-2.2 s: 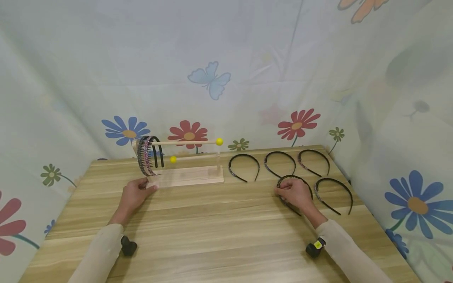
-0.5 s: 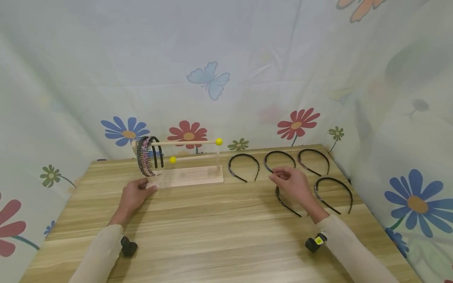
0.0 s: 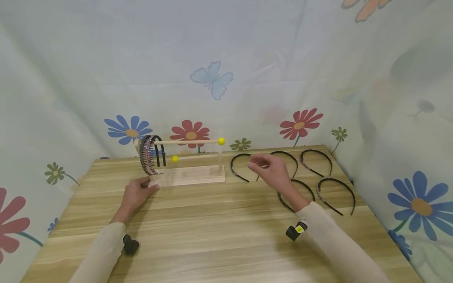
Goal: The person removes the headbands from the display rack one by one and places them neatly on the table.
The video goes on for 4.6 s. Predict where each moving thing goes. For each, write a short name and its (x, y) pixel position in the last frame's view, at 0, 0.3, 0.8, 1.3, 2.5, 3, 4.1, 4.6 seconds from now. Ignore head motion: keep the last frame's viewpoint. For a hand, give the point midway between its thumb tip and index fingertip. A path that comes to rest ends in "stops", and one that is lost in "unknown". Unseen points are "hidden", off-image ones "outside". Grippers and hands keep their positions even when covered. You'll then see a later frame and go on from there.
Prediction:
black headband with pink beads: (155, 155) (155, 155) (155, 155) (155, 155) (154, 153) (155, 153) (161, 147) (167, 145)
right hand: (244, 161) (226, 155) (196, 153) (173, 153) (149, 161) (148, 163) (154, 157) (160, 154)

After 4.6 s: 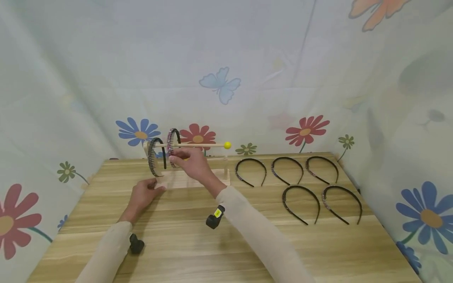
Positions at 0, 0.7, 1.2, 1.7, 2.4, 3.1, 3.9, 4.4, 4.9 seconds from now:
black headband with pink beads: (174, 147) (185, 143) (200, 139) (210, 136) (225, 135) (234, 146) (242, 165) (249, 179) (254, 189)
right hand: (168, 155) (178, 152) (191, 147) (202, 144) (215, 143) (223, 152) (228, 164) (231, 173) (234, 182)

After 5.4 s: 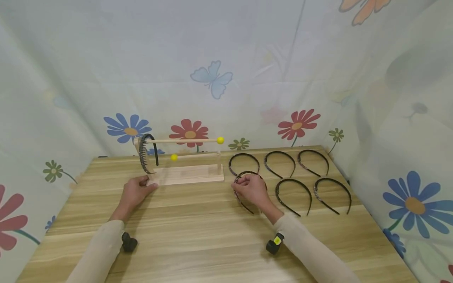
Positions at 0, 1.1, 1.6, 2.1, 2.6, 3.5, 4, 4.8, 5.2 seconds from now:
right hand: (230, 184) (231, 190) (231, 191) (229, 182) (216, 170) (169, 157) (151, 155) (141, 162) (140, 162)

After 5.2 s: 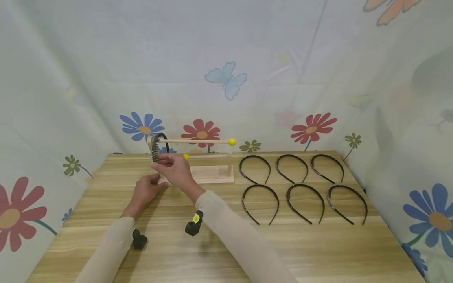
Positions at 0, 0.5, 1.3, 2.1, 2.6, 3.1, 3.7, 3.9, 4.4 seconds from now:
black headband with gray beads: (160, 152) (163, 152) (170, 148) (182, 145) (190, 141) (198, 136) (211, 132) (216, 131) (227, 131)
right hand: (152, 161) (154, 159) (163, 155) (176, 153) (185, 150) (193, 144) (204, 141) (208, 140) (219, 139)

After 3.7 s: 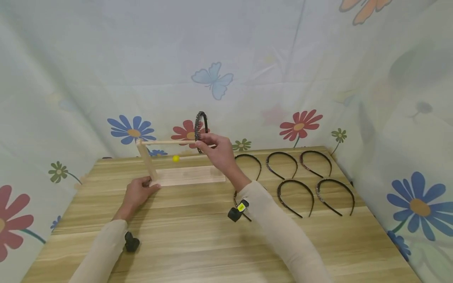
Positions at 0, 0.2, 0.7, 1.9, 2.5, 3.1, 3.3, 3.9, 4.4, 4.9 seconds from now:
black headband with gray beads: (201, 132) (206, 132) (217, 131) (226, 151) (221, 171) (215, 186) (214, 190) (213, 198) (212, 201) (211, 202)
right hand: (194, 140) (198, 139) (209, 138) (214, 157) (206, 172) (197, 184) (196, 187) (194, 193) (192, 195) (190, 196)

